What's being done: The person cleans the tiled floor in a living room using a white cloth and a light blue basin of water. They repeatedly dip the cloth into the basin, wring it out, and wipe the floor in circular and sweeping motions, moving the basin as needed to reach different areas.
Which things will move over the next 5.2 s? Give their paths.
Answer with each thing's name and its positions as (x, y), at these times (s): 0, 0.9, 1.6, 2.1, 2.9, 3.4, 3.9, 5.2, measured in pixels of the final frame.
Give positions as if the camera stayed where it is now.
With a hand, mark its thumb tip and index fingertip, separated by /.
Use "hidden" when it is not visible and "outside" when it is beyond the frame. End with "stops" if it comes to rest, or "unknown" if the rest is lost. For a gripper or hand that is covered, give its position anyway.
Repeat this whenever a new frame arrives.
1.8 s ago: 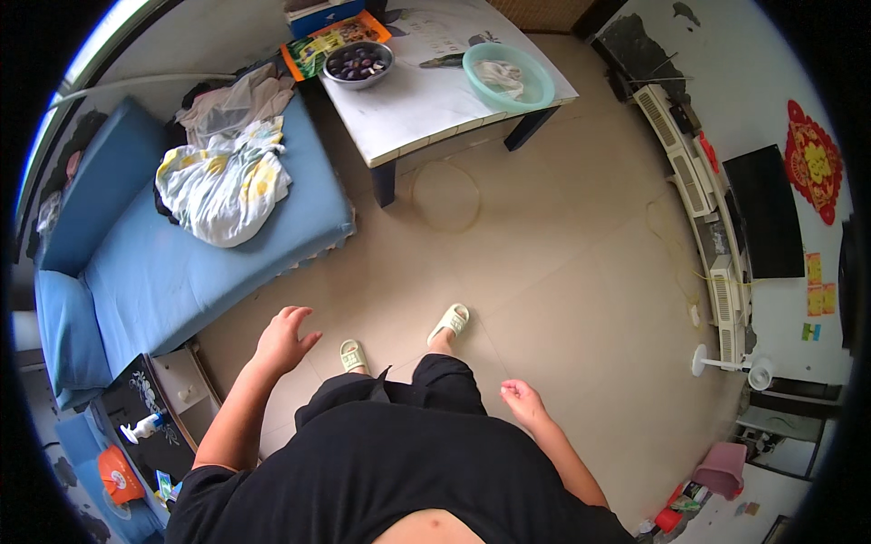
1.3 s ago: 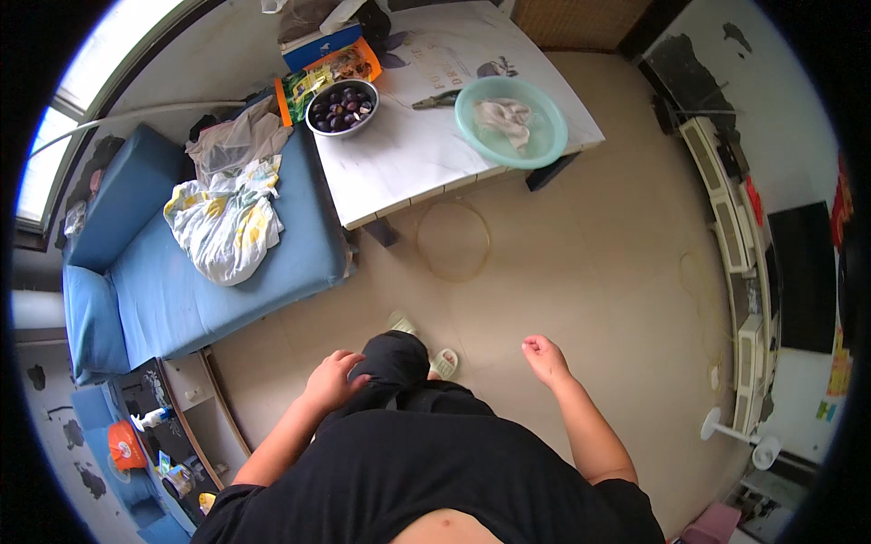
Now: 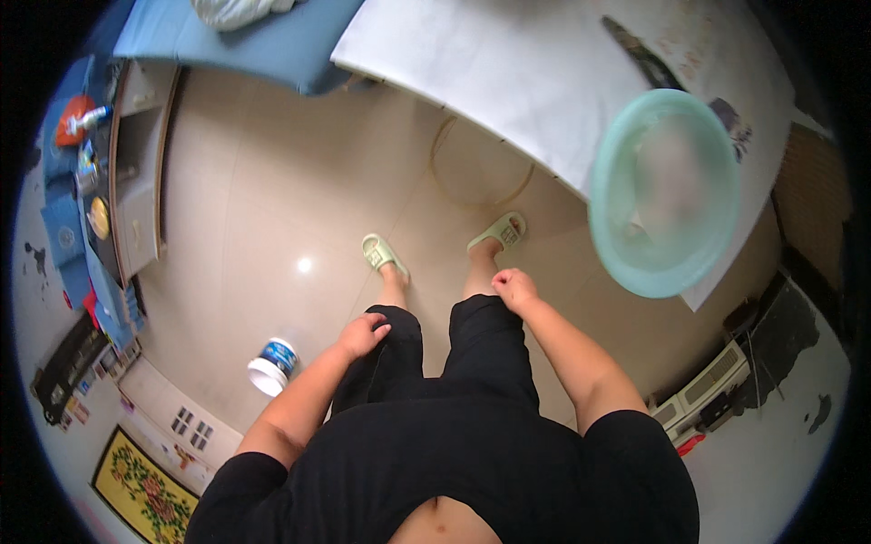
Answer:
coiled yellowish clear hose: (480, 160) (474, 168) (345, 270) (251, 300) (183, 473) (214, 504) (238, 520) (215, 427)
left hand: (389, 329)/(383, 322) (363, 343)/(357, 336) (334, 293)/(353, 291) (246, 351)/(246, 336) (187, 452)/(176, 455) (222, 495)/(217, 497) (244, 511)/(237, 517) (245, 437)/(250, 433)
right hand: (494, 284)/(496, 282) (454, 212)/(459, 211) (436, 334)/(431, 331) (365, 285)/(368, 244) (188, 464)/(169, 475) (191, 486)/(182, 496) (204, 473)/(196, 472) (198, 429)/(199, 425)

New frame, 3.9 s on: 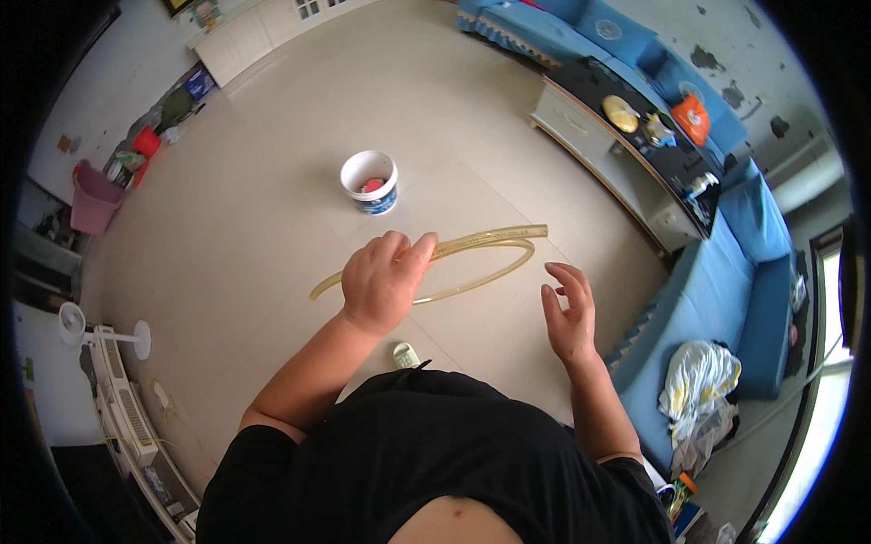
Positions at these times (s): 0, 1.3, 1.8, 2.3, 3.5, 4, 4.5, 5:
coiled yellowish clear hose: (438, 261) (392, 117) (384, 148) (374, 168) (364, 161) (373, 175) (373, 175) hidden
left hand: (424, 262)/(426, 240) (343, 132)/(340, 136) (319, 206)/(320, 213) (297, 221)/(299, 229) (297, 209)/(298, 216) (298, 218)/(299, 226) (333, 202)/(334, 206) (430, 264)/(431, 266)
right hand: (546, 289)/(550, 268) (426, 110)/(426, 113) (388, 154)/(391, 157) (366, 180)/(373, 189) (346, 164)/(359, 154) (400, 206)/(405, 207) (407, 278)/(409, 283) (409, 433)/(409, 432)

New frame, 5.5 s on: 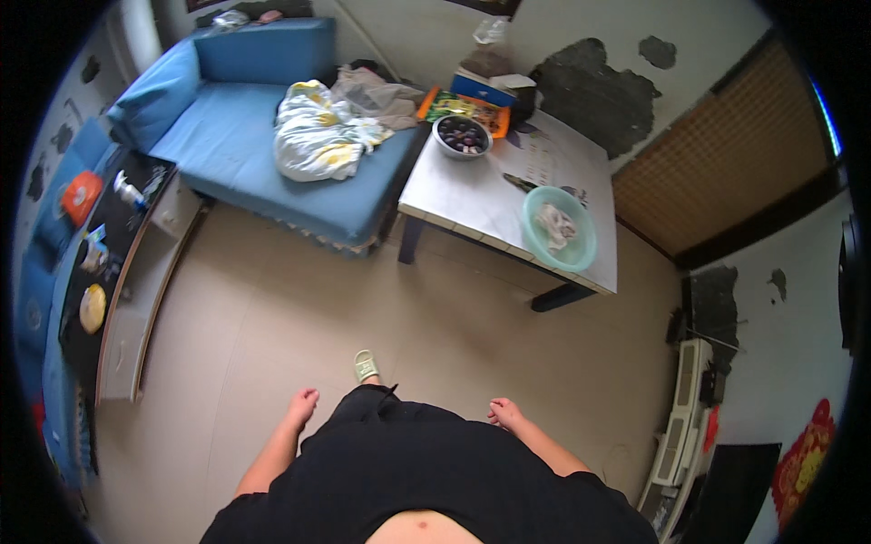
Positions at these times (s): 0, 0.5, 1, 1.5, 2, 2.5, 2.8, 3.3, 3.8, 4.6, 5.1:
light blue plastic basin: (559, 228) (559, 228) (555, 231) (554, 230) (497, 222) (287, 249) (203, 273) (161, 306) (168, 324) (194, 329) (186, 326)
white cloth: (555, 226) (555, 226) (555, 226) (555, 225) (498, 213) (280, 237) (195, 260) (155, 294) (160, 315) (183, 320) (176, 321)
left hand: (318, 394)/(318, 394) (385, 258)/(384, 259) (500, 229)/(490, 226) (509, 227)/(500, 223) (449, 244)/(440, 246) (248, 295)/(245, 301) (183, 325)/(184, 337) (159, 360)/(161, 365) (162, 365)/(163, 370) (191, 362)/(193, 365) (194, 328)/(186, 326)
right hand: (490, 406)/(490, 404) (525, 347)/(523, 348) (575, 275)/(572, 283) (575, 270)/(575, 266) (541, 243)/(539, 234) (368, 224)/(361, 218) (261, 235)/(257, 232) (199, 274)/(198, 272) (197, 297)/(200, 294) (206, 302)/(206, 301) (194, 323)/(186, 325)

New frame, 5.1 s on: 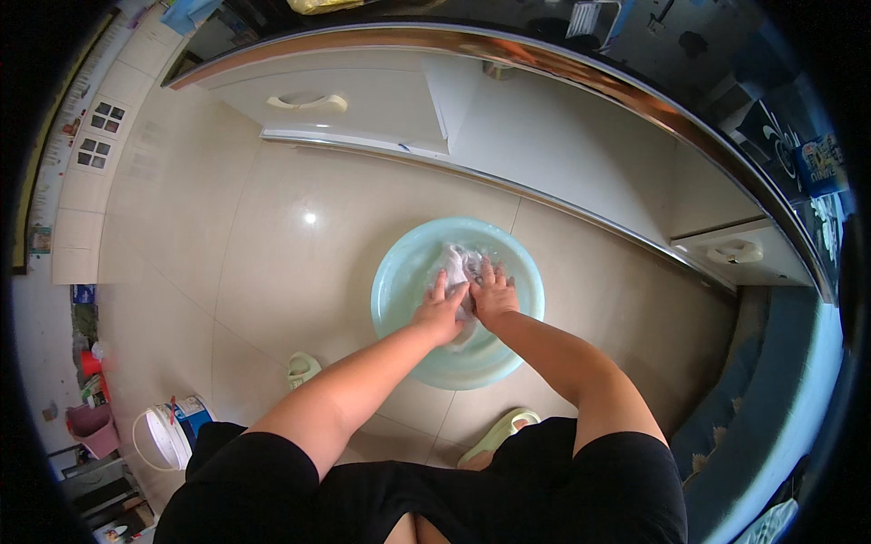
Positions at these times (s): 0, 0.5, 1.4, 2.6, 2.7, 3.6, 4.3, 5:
white cloth: (464, 276) (448, 294) (461, 302) (463, 363) (460, 374) (460, 346) (436, 320) (472, 322)
left hand: (460, 324)/(462, 288) (426, 265)/(438, 272) (441, 332)/(443, 283) (416, 423)/(456, 387) (395, 427)/(444, 402) (454, 360)/(466, 327) (451, 285)/(472, 290) (476, 347)/(479, 294)
right hand: (476, 300)/(469, 270) (449, 311)/(440, 303) (479, 332)/(462, 302) (517, 283)/(463, 293) (515, 290)/(457, 301) (500, 293)/(449, 320) (427, 348)/(428, 326) (509, 275)/(484, 272)

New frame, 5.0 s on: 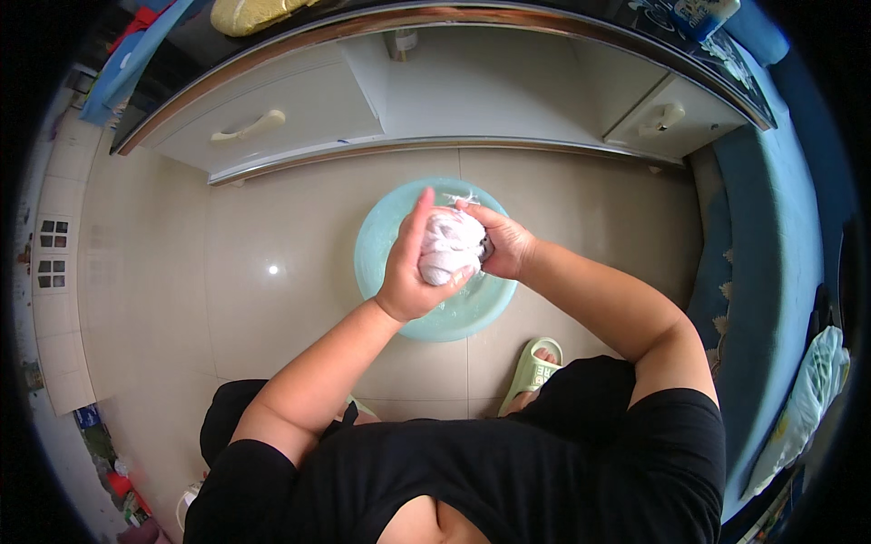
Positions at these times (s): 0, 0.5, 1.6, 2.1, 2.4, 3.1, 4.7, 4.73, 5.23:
white cloth: (450, 245) (420, 208) (440, 276) (480, 200) (537, 76) (541, 89) (400, 155) (403, 160) (230, 181)
left hand: (462, 260)/(446, 208) (412, 182)/(438, 189) (472, 256)/(461, 269) (417, 170)/(437, 154) (481, 65)/(461, 41) (396, 306)/(397, 297) (377, 286)/(356, 259) (381, 279)/(358, 253) (187, 188)/(208, 170)
right hand: (467, 194)/(446, 206) (417, 240)/(405, 236) (442, 333)/(433, 327) (547, 213)/(531, 212) (601, 97)/(600, 91) (531, 99)/(538, 74) (397, 150)/(398, 140) (393, 149)/(393, 141) (332, 139)/(315, 97)

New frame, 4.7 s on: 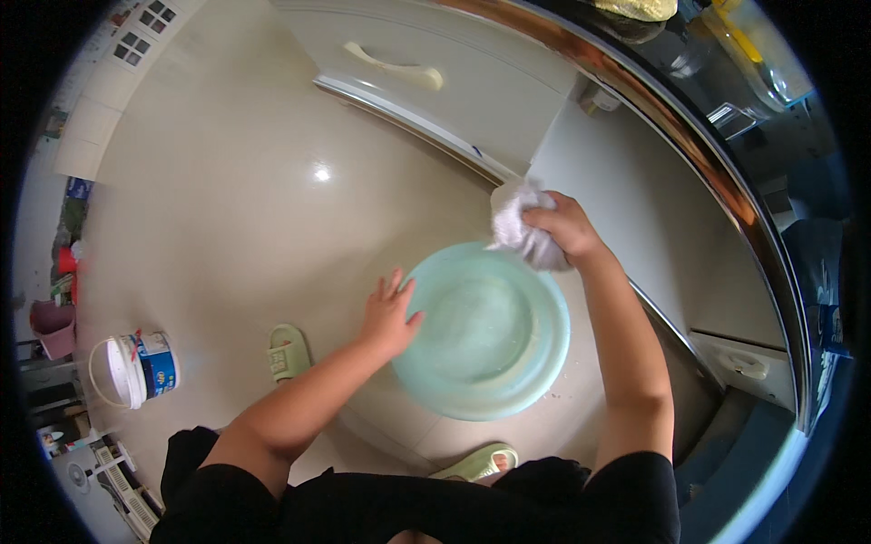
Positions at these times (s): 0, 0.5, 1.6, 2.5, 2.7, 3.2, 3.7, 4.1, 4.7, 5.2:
white cloth: (524, 226) (334, 116) (299, 37) (516, 192) (539, 242) (565, 260) (670, 282) (599, 253) (784, 395) (727, 384)
left hand: (417, 314)/(413, 274) (279, 89)/(318, 83) (336, 40)/(321, 42) (539, 211)/(532, 202) (540, 208)/(554, 217) (550, 242)/(587, 249) (444, 351)/(450, 340) (458, 379)/(466, 370) (517, 403)/(520, 393) (481, 394)/(482, 383)
right hand: (525, 212)/(527, 196) (495, 199)/(519, 134) (742, 97)/(750, 78) (730, 97)/(732, 84) (716, 84)/(723, 76) (624, 275)/(631, 228) (678, 266)/(686, 247) (607, 266)/(594, 249) (776, 365)/(786, 387) (732, 374)/(742, 384)

